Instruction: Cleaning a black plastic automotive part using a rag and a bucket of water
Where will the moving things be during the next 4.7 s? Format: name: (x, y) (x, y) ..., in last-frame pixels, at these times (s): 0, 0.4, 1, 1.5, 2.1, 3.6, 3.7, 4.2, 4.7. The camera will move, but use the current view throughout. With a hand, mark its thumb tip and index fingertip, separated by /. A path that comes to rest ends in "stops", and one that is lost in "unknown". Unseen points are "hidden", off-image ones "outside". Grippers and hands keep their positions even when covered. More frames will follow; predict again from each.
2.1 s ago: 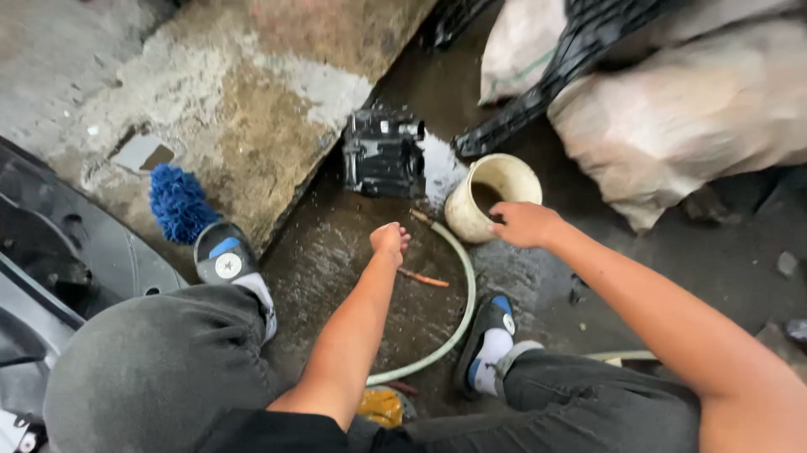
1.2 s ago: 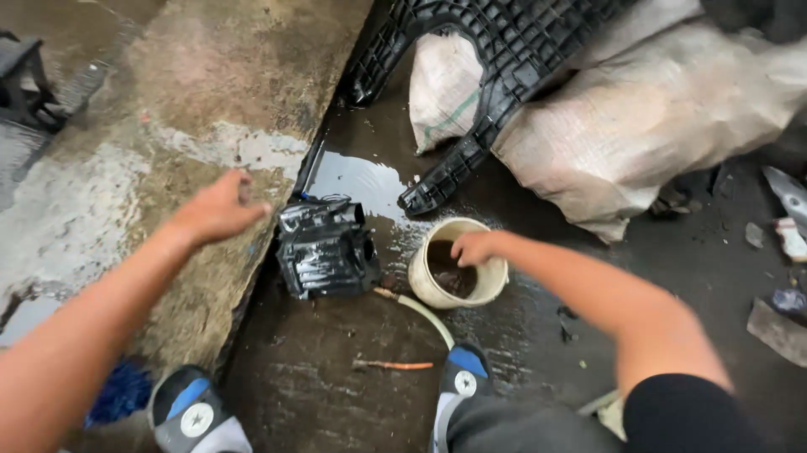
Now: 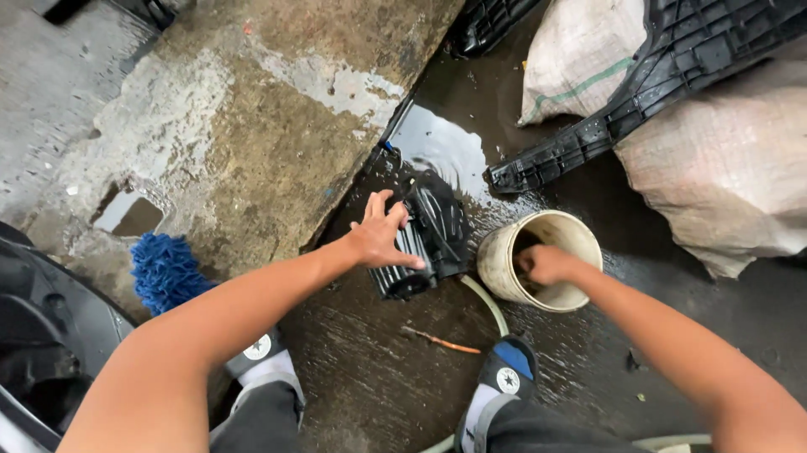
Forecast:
black plastic air box: (421, 234) (424, 236) (409, 244) (399, 252) (407, 257) (424, 254) stops
gray rag: (525, 267) (551, 240) (426, 228) (398, 235) (407, 233) (414, 207) (417, 213) (414, 212) (438, 253)
left hand: (424, 265)/(398, 226) (427, 270)/(408, 204) (422, 287)/(390, 204) (399, 293)/(376, 211) (415, 294)/(389, 214) (450, 272)/(396, 194) (441, 275)/(395, 198) (445, 279)/(406, 215) (441, 286)/(407, 204)
right hand: (533, 274)/(530, 275) (577, 257)/(579, 247) (426, 245)/(415, 210) (398, 254)/(388, 226) (409, 253)/(398, 228) (414, 218)/(410, 192) (418, 232)/(414, 203) (413, 225)/(409, 201) (439, 278)/(428, 251)

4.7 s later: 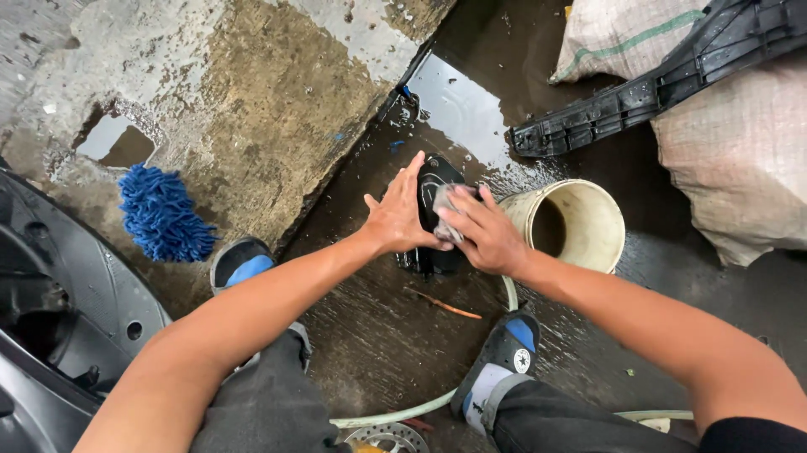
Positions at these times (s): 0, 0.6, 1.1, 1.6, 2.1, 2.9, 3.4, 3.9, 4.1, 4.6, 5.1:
black plastic air box: (431, 214) (432, 218) (431, 216) (441, 227) (439, 218) (417, 214) (421, 212) (421, 207) (427, 202) (424, 203) (433, 205)
gray rag: (449, 211) (434, 166) (449, 212) (495, 252) (547, 151) (449, 183) (449, 185) (439, 204) (450, 173) (450, 174) (562, 164)
left hand: (448, 248)/(419, 153) (453, 243)/(420, 161) (433, 251)/(447, 156) (412, 233)/(482, 222) (438, 204)/(427, 158) (424, 181)/(403, 166) (421, 181)/(404, 171) (418, 175)/(398, 170) (420, 173)/(398, 169) (423, 175)/(398, 166) (424, 193)/(390, 176)
right hand: (447, 239)/(438, 209) (430, 187)/(427, 153) (452, 240)/(437, 219) (507, 263)/(484, 248) (578, 144)/(573, 103) (448, 202)/(436, 192) (459, 207)/(442, 200) (442, 220)/(431, 213) (448, 182)/(446, 173) (446, 185)/(444, 172) (556, 160)/(543, 140)

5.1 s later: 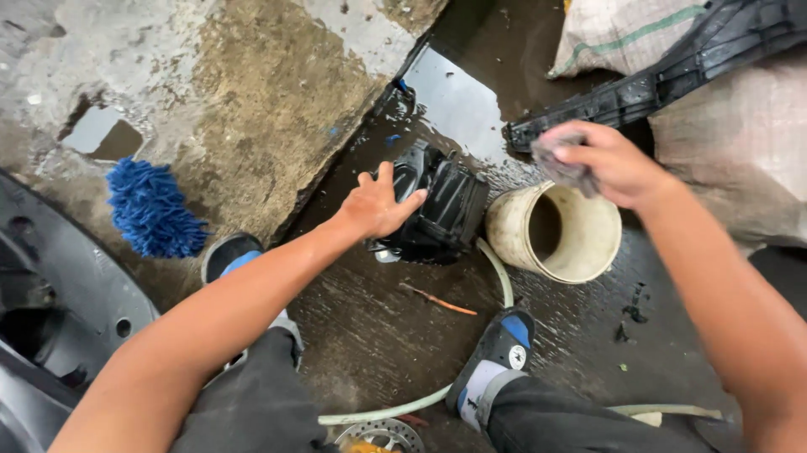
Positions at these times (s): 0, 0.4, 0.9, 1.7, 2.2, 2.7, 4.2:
gray rag: (562, 164) (529, 218) (551, 232) (439, 227) (431, 228) (435, 169) (438, 144)
left hand: (422, 192)/(387, 174) (414, 188)/(377, 173) (416, 182)/(379, 172) (419, 176)/(384, 168) (418, 182)/(383, 172) (423, 175)/(386, 167) (421, 194)/(382, 168)
right hand: (557, 159)/(543, 139) (517, 227)/(521, 210) (553, 243)/(543, 230) (448, 233)/(431, 229) (450, 229)/(426, 229) (440, 179)/(424, 177) (457, 146)/(433, 127)

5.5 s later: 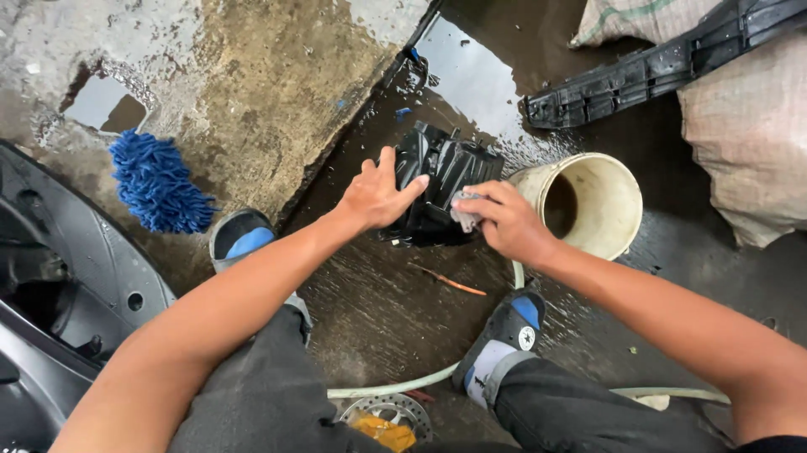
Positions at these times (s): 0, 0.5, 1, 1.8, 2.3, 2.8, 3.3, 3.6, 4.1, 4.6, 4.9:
black plastic air box: (439, 185) (409, 199) (390, 179) (381, 150) (389, 153) (387, 149) (386, 151) (391, 153) (384, 148) stops
gray rag: (465, 210) (594, 207) (516, 184) (377, 144) (380, 142) (401, 140) (410, 83) (424, 150) (416, 119) (417, 96) (423, 115)
left hand: (425, 179)/(391, 160) (360, 198)/(344, 163) (346, 164)/(325, 176) (340, 136)/(331, 157) (340, 135)/(327, 154) (341, 133)/(324, 155) (341, 132)/(324, 156) (342, 135)/(324, 156) (339, 128)/(325, 155) stops
right hand: (482, 212)/(456, 205) (583, 211)/(562, 197) (523, 226)/(523, 202) (391, 149)/(361, 137) (390, 151)/(364, 149) (423, 147)/(388, 145) (414, 90)/(396, 73) (436, 159)/(409, 153) (429, 133)/(402, 122) (426, 105)/(405, 91) (439, 124)/(409, 114)

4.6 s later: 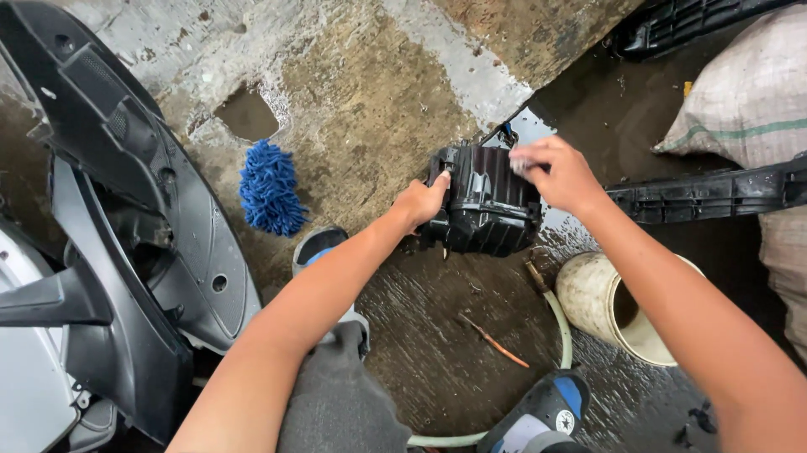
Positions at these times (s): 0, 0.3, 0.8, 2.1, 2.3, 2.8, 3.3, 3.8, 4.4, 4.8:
gray rag: (521, 164) (524, 180) (513, 166) (615, 298) (643, 307) (476, 234) (495, 244) (499, 245) (520, 252) (547, 243)
left hand: (452, 172)/(425, 193) (451, 173)/(426, 191) (491, 253)/(498, 181) (475, 204)/(490, 178) (480, 209)/(495, 178) (476, 198)/(494, 175) (485, 200)/(496, 168) (483, 218)/(497, 167) (488, 215)/(505, 170) (491, 230)/(498, 180)
right hand: (527, 173)/(511, 158) (536, 191)/(512, 177) (516, 175)/(505, 155) (621, 317)/(618, 310) (656, 324)/(625, 297) (487, 225)/(466, 220) (512, 248)/(490, 241) (502, 259)/(492, 251) (517, 260)/(511, 255) (560, 244)/(542, 234)

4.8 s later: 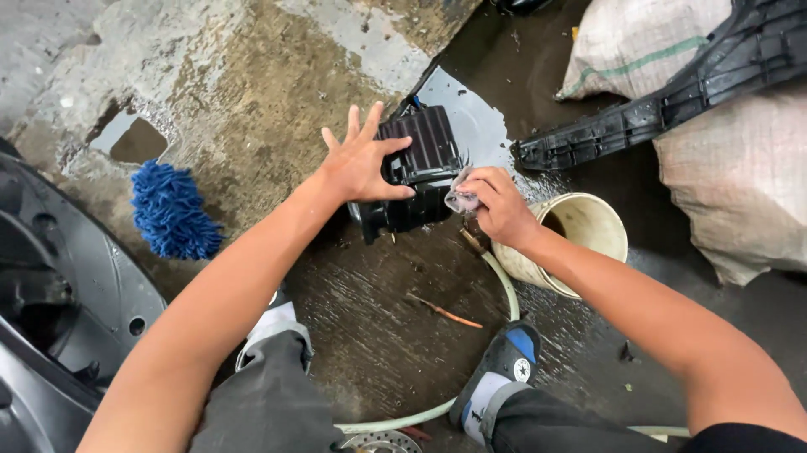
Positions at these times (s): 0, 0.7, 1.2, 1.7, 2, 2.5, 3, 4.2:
black plastic air box: (406, 174) (403, 187) (403, 183) (437, 175) (416, 206) (407, 209) (411, 211) (421, 211)
gray rag: (463, 196) (578, 229) (578, 224) (579, 217) (430, 204) (394, 167) (416, 146) (452, 223)
left hand: (407, 196)/(405, 145) (453, 216)/(436, 144) (466, 201)/(446, 153) (415, 225)/(405, 158) (401, 243)/(395, 168) (401, 243)/(388, 165) (403, 243)/(395, 168) (402, 249)/(412, 188)
right hand: (475, 195)/(455, 189) (573, 231)/(562, 224) (508, 255)/(516, 214) (596, 229)/(563, 207) (442, 224)/(420, 209) (397, 183)/(388, 169) (418, 165)/(407, 143) (454, 238)/(442, 231)

